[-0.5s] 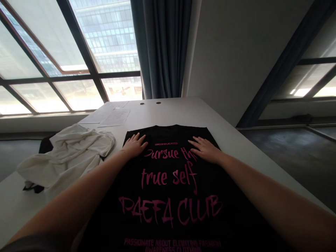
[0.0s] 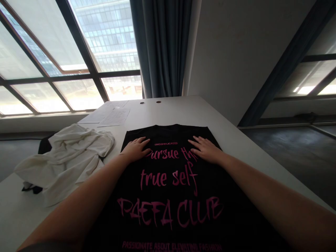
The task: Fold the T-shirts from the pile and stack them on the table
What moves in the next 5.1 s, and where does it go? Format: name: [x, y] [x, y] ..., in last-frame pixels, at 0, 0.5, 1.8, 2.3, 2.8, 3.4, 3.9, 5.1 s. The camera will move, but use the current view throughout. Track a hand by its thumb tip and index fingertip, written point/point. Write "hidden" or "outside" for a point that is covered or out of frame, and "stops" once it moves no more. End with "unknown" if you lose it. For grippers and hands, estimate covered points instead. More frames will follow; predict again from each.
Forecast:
black T-shirt with pink lettering: [169, 186] [169, 185] [169, 187] [170, 185] [170, 174] [171, 170] [172, 174] [170, 192]
left hand: [151, 149]/[150, 139] [149, 142]/[150, 141] [129, 142]/[132, 137] [134, 140]/[132, 132] [137, 134]/[133, 127] [147, 128]/[144, 126] [151, 124]/[147, 121] [119, 240]/[130, 231]
right hand: [190, 150]/[188, 141] [190, 150]/[188, 141] [212, 137]/[209, 131] [208, 137]/[205, 130] [203, 128]/[201, 124] [193, 126]/[194, 121] [182, 127]/[183, 122] [257, 224]/[251, 198]

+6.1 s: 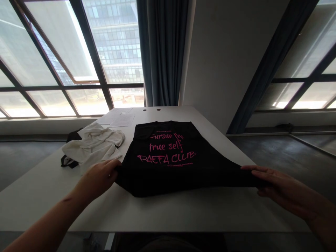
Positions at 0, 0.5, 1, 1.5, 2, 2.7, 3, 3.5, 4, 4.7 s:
black T-shirt with pink lettering: [171, 158] [170, 169] [169, 169] [169, 171] [160, 171] [157, 169] [173, 167] [174, 165] [174, 159] [180, 160]
left hand: [113, 171]/[119, 168] [117, 218]/[126, 209] [92, 221]/[113, 215] [114, 198]/[110, 202] [107, 212]/[110, 213] [107, 205]/[101, 206] [137, 208]/[136, 205] [157, 198]/[163, 179] [159, 197]/[163, 178] [157, 208]/[166, 186]
right hand: [248, 173]/[243, 173] [239, 216]/[228, 207] [265, 218]/[257, 218] [188, 176]/[187, 176] [133, 137]/[134, 135] [139, 128]/[140, 127] [157, 126]/[157, 126] [153, 130]/[156, 124] [154, 126]/[156, 122] [178, 126]/[179, 124]

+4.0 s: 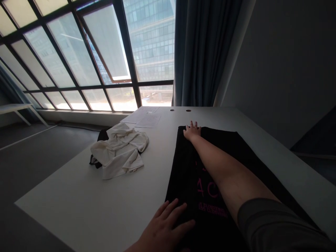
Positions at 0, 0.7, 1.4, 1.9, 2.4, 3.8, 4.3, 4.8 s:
black T-shirt with pink lettering: [210, 186] [221, 193] [231, 205] [240, 205] [219, 200] [209, 214] [213, 219] [211, 214]
left hand: outside/[195, 222] outside/[204, 248] outside outside outside outside outside/[174, 242] [158, 249]/[180, 247]
right hand: [183, 131]/[186, 127] [217, 136]/[217, 132] [259, 149]/[247, 146] [260, 143]/[246, 141] [206, 140]/[202, 135] outside outside outside

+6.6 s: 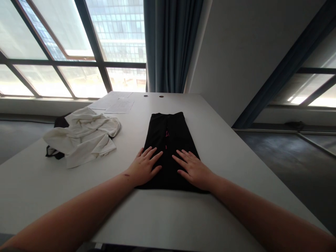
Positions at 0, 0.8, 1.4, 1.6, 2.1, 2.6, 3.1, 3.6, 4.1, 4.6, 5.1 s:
black T-shirt with pink lettering: [168, 152] [169, 153] [171, 179] [171, 176] [171, 174] [170, 170] [171, 192] [171, 191] [171, 191] stops
left hand: [161, 166]/[163, 152] [139, 181]/[145, 183] [151, 144]/[154, 140] [157, 128]/[155, 125] [155, 125]/[151, 120] [153, 120]/[152, 115] [143, 165]/[150, 165] [163, 156]/[165, 145] [155, 159]/[159, 147] [151, 151]/[148, 139] [161, 203]/[159, 193]
right hand: [177, 171]/[172, 156] [209, 189]/[203, 190] [184, 147]/[183, 145] [180, 130]/[181, 127] [184, 126]/[183, 121] [189, 122]/[187, 118] [203, 168]/[192, 166] [181, 160]/[177, 147] [182, 172]/[176, 153] [183, 164]/[182, 147] [186, 191]/[190, 186]

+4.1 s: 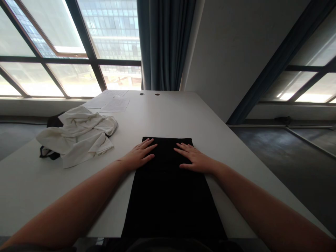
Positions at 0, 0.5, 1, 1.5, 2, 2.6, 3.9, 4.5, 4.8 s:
black T-shirt with pink lettering: [170, 185] [171, 185] [172, 184] [171, 181] [171, 171] [172, 164] [168, 162] stops
left hand: [154, 156]/[157, 144] [149, 149]/[145, 137] [161, 196]/[158, 187] [162, 223]/[159, 218] [166, 190]/[160, 191] [139, 177]/[142, 177] [141, 145]/[138, 146] [163, 165]/[162, 149] [158, 157]/[158, 145]
right hand: [179, 167]/[174, 149] [181, 160]/[179, 144] [184, 184]/[188, 179] [190, 231]/[192, 213] [206, 203]/[192, 197] [209, 181]/[202, 181] [188, 144]/[188, 143] [172, 166]/[171, 150] [175, 158]/[176, 146]

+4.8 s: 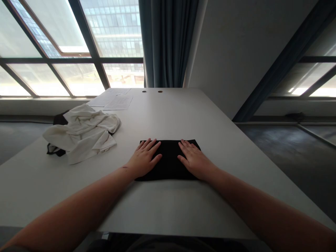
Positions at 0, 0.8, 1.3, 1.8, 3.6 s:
black T-shirt with pink lettering: [170, 160] [170, 171] [170, 172] [171, 168] [217, 114]
left hand: [160, 154]/[160, 142] [153, 152]/[149, 153] [153, 155]/[157, 151] [153, 153]/[156, 150] [146, 148]/[148, 143]
right hand: [178, 156]/[178, 143] [189, 151]/[186, 137] [195, 159]/[184, 145] [192, 152]/[185, 145] [219, 122]/[228, 115]

